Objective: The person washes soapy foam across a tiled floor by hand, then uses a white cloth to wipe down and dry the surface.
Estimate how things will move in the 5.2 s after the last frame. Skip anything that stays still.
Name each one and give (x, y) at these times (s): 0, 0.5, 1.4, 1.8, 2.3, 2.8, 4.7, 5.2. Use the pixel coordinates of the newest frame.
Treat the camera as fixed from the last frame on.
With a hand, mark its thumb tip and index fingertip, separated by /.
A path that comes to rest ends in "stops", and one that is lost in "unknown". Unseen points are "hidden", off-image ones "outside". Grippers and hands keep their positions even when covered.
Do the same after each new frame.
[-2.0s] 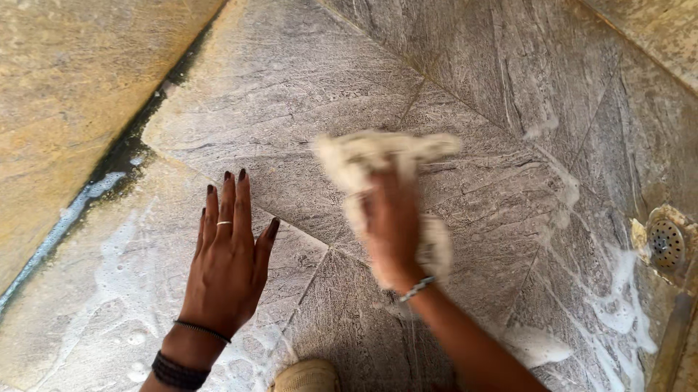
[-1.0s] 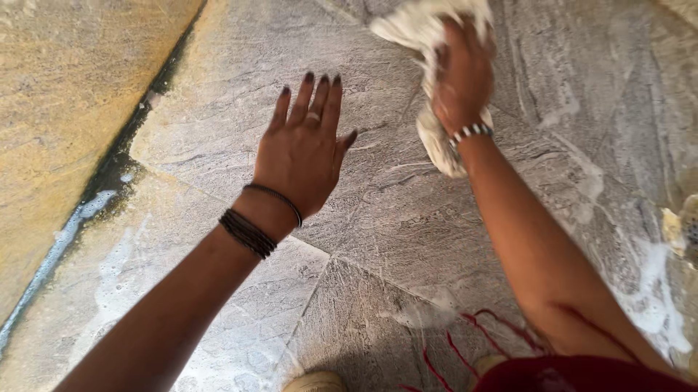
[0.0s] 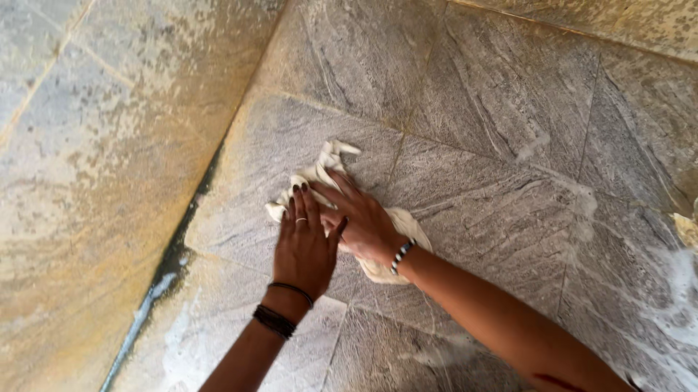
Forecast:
white cloth: (340, 209) (408, 122) (340, 184) (378, 67) (488, 158) (329, 168) (386, 246) (344, 113)
left hand: (344, 221)/(306, 190) (350, 207)/(322, 175) (293, 247)/(279, 210) (284, 241)/(279, 205) (285, 245)/(279, 208) (286, 238)/(281, 205) (282, 251)/(278, 219) (283, 251)/(278, 211)
right hand: (324, 224)/(311, 207) (414, 111)/(409, 92) (323, 196)/(292, 188) (369, 47)/(366, 34) (477, 136)/(487, 119) (308, 175)/(289, 163) (360, 244)/(357, 222) (328, 108)/(317, 90)

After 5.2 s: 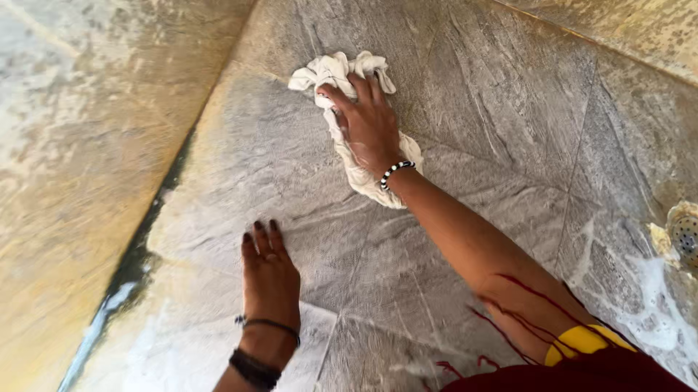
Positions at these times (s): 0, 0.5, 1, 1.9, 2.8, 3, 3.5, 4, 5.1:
white cloth: (351, 118) (366, 323) (381, 157) (345, 208) (244, 223) (290, 150) (291, 201) (304, 225) (327, 297)
left hand: (276, 269)/(273, 225) (291, 334)/(273, 225) (286, 308)/(285, 225) (253, 340)/(251, 279) outside/(204, 313) outside/(205, 313) outside/(210, 331) outside/(213, 360) outside/(221, 343)
right hand: (333, 112)/(322, 91) (356, 360)/(332, 339) (367, 155)/(350, 135) (336, 212)/(308, 198) (215, 250)/(182, 266) (258, 166)/(232, 159) (273, 220)/(239, 214) (284, 239)/(262, 235) (296, 331)/(270, 316)

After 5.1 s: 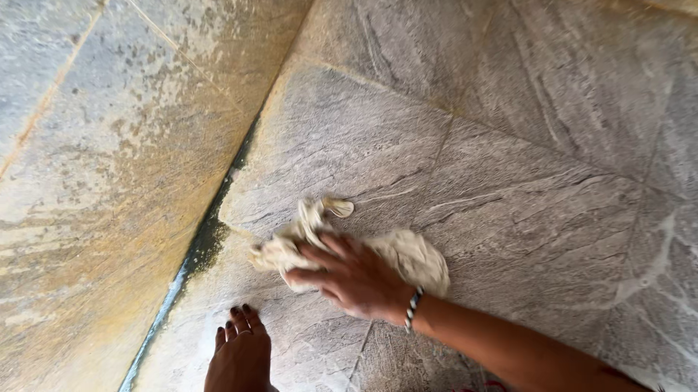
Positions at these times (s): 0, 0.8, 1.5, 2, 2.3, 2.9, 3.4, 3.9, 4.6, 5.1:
white cloth: (344, 253) (364, 247) (394, 258) (341, 153) (400, 289) (341, 170) (413, 303) (378, 263) (382, 271) (365, 270)
left hand: (267, 374)/(243, 304) (308, 370)/(256, 294) (384, 294)/(379, 251) (339, 184)/(330, 155) (386, 338)/(393, 291) (337, 204)/(332, 164) (396, 353)/(411, 308) (364, 297)/(367, 257) (375, 321)/(371, 279) (344, 305)/(350, 263)
right hand: (316, 287)/(289, 275) (355, 287)/(325, 272) (398, 283)/(401, 235) (353, 191)/(341, 154) (436, 351)/(410, 310) (372, 199)/(346, 177) (454, 357)/(420, 336) (416, 293)/(388, 280) (417, 313)/(388, 299) (391, 304)/(369, 283)

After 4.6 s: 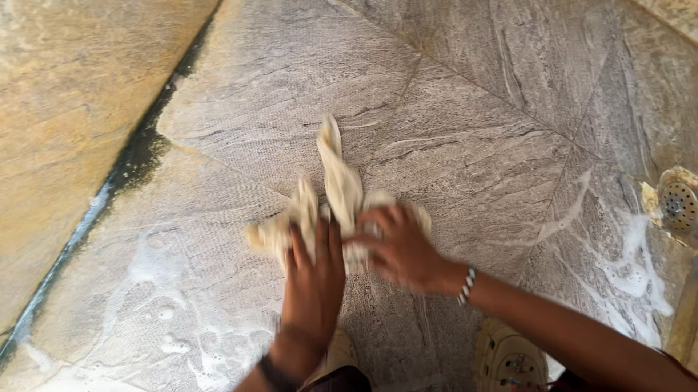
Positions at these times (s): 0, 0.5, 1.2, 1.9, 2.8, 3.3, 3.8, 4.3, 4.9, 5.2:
white cloth: (338, 216) (323, 211) (275, 175) (240, 199) (251, 236) (231, 219) (245, 217) (242, 205) (223, 204) (198, 174)
left hand: (323, 262)/(326, 220) (297, 241)/(311, 199) (249, 220)/(258, 173) (224, 231)/(225, 183) (230, 284)/(232, 235) (212, 251)/(208, 232) (223, 232)/(228, 212) (231, 229)/(231, 212) (211, 233)/(201, 212) (186, 203)/(176, 185)
right hand: (363, 259)/(340, 241) (341, 248)/(324, 225) (296, 224)/(270, 175) (266, 231)/(242, 178) (274, 273)/(247, 233) (253, 252)/(226, 229) (270, 238)/(241, 212) (266, 236)/(237, 211) (239, 231)/(207, 206) (219, 190)/(183, 176)

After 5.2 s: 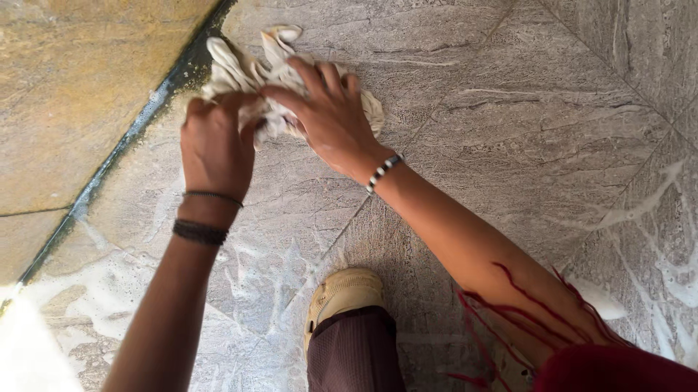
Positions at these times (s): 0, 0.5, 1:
white cloth: (278, 93) (306, 196) (207, 96)
left hand: (263, 120)/(257, 99) (286, 239)/(271, 220) (179, 138)/(160, 119)
right hand: (291, 115)/(262, 92) (315, 224)/(279, 215) (217, 119)/(173, 101)

